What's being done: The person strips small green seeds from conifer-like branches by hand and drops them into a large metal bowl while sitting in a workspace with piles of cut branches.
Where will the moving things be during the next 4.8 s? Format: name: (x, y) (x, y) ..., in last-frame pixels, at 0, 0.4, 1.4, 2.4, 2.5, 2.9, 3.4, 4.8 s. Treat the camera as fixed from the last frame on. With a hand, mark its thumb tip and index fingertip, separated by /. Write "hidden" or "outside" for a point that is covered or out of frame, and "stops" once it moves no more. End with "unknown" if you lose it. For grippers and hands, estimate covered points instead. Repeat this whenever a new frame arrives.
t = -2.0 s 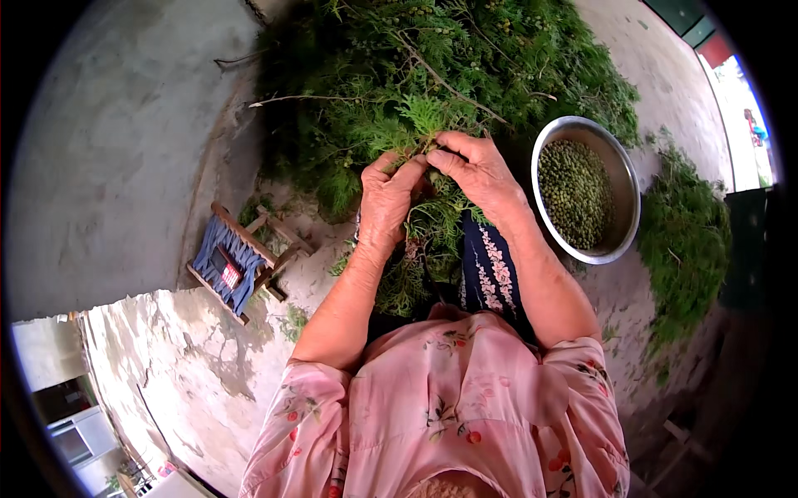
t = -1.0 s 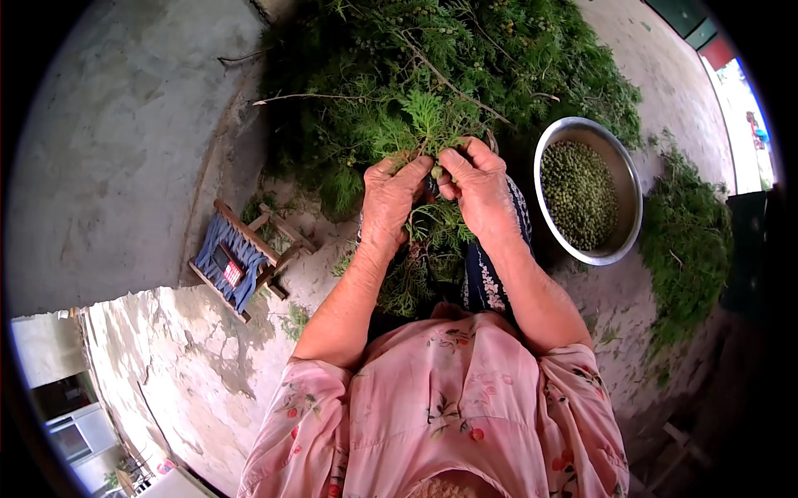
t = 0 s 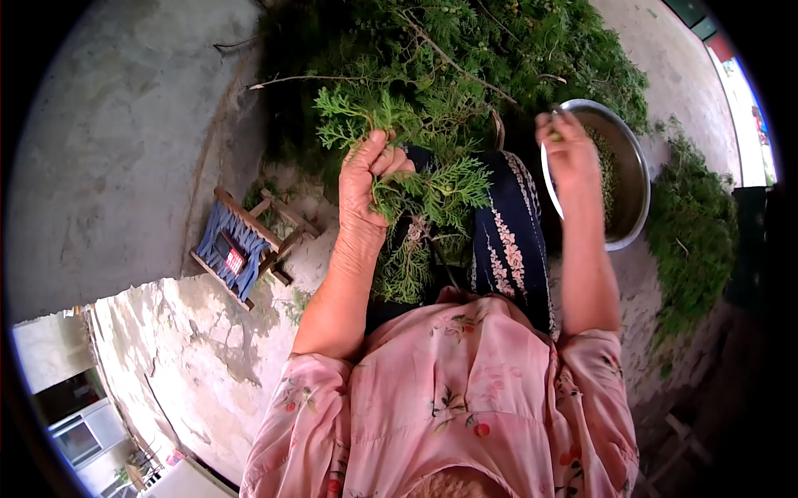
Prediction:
leafy conifer sprig with a short brown stem: (409, 187) (400, 186) (429, 177) (396, 171) (402, 186) (412, 173) (438, 173) (426, 185)
left hand: (376, 131)/(386, 138) (351, 125)/(359, 132) (435, 157)/(433, 153) (330, 136)/(354, 148) (347, 146)/(354, 157) (395, 155)/(402, 155) (449, 182)/(439, 188) (430, 184)/(426, 183)
right hand: (557, 115)/(553, 108) (620, 150)/(624, 144) (458, 150)/(452, 143) (570, 125)/(565, 111) (503, 138)/(497, 123) (467, 166)/(466, 148) (486, 151)/(485, 136) (482, 165)/(475, 162)

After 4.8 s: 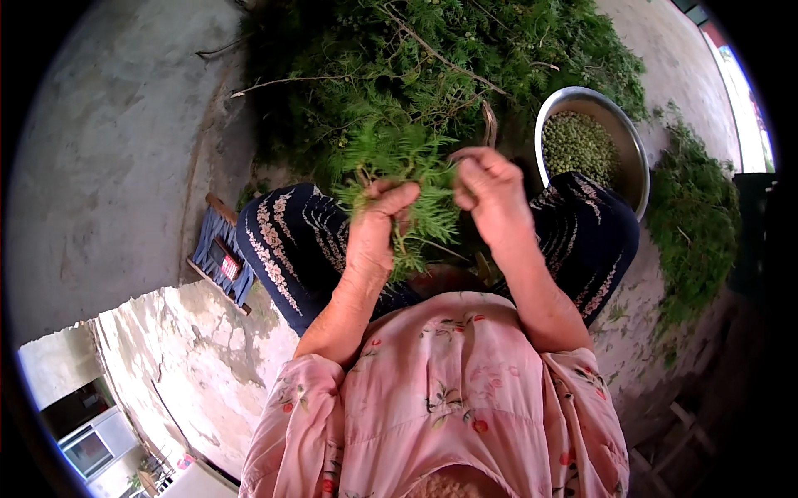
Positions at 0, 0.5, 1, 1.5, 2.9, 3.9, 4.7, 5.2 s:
leafy conifer sprig with a short brown stem: (409, 187) (409, 180) (395, 180) (413, 179) (408, 186) (390, 203) (417, 195) (425, 210)
left hand: (414, 187)/(409, 185) (432, 175)/(417, 149) (409, 167)/(396, 161) (434, 181)/(420, 165) (419, 178)/(421, 177) (335, 170)/(344, 179) (388, 191)/(394, 192) (424, 171)/(402, 177)
right hand: (467, 164)/(460, 160) (455, 176)/(448, 144) (466, 163)/(454, 163) (463, 163)/(455, 162) (459, 168)/(454, 170) (537, 169)/(535, 157) (446, 186)/(454, 178) (428, 230)/(420, 222)

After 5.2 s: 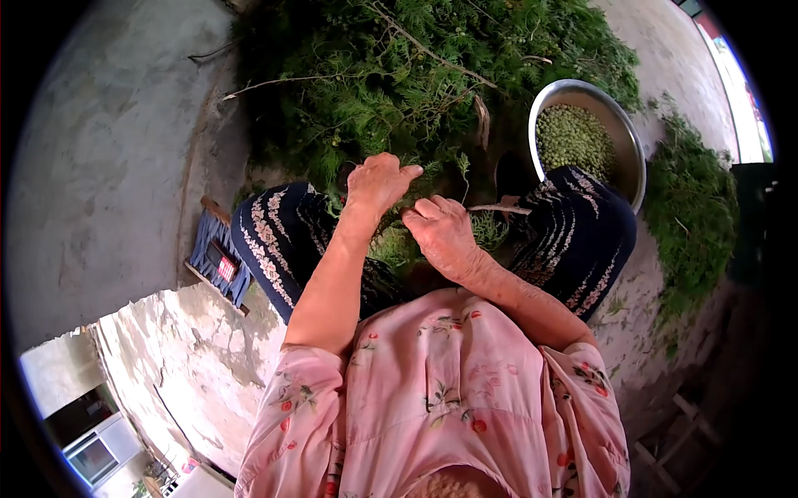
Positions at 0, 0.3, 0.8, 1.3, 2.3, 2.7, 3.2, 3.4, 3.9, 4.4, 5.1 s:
leafy conifer sprig with a short brown stem: (418, 205) (425, 207) (420, 195) (421, 194) (410, 194) (439, 97) (436, 97) (458, 97) (465, 151) (703, 226) (703, 226)
left hand: (416, 167)/(395, 173) (418, 172)/(412, 179) (409, 156)/(409, 159) (417, 175)/(418, 181) (422, 155)/(425, 155) (334, 126)/(330, 115) (409, 172)/(404, 171) (423, 180)/(424, 170) (416, 200)/(418, 194) (432, 189)/(432, 183) (302, 82)/(308, 80)
right hand: (421, 225)/(413, 217) (419, 230)/(408, 219) (424, 235)/(416, 227) (442, 170)/(444, 151) (495, 203)/(496, 194) (520, 170)/(509, 182) (497, 174)/(483, 186) (511, 175)/(498, 186) (595, 193)/(583, 201) (695, 190)/(695, 184) (467, 146)/(461, 146)

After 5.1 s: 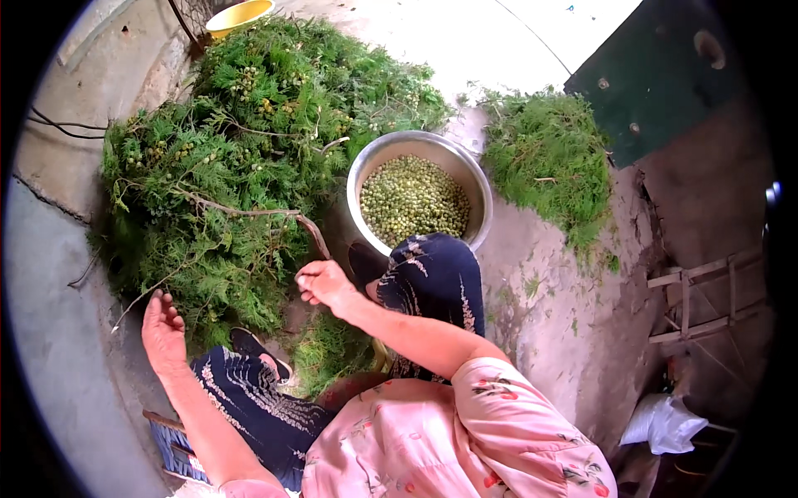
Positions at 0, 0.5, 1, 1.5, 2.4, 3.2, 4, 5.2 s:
large forked conifer branch with green seeds: (237, 212) (237, 212) (237, 212) (203, 201) (194, 148) (181, 219) (207, 212) (213, 208)
left hand: (154, 299)/(158, 292) (142, 291)/(146, 285) (133, 297)/(137, 292) (139, 303)/(141, 298) (202, 296)/(210, 292) (148, 236)/(150, 241) (194, 230)/(199, 224) (193, 211)/(190, 218)
right hand: (299, 279)/(296, 282) (305, 297)/(305, 295) (273, 219)/(270, 206) (261, 211)/(272, 213) (255, 128)/(270, 144) (242, 241)/(251, 249) (207, 201)/(217, 190) (220, 183)/(220, 170)

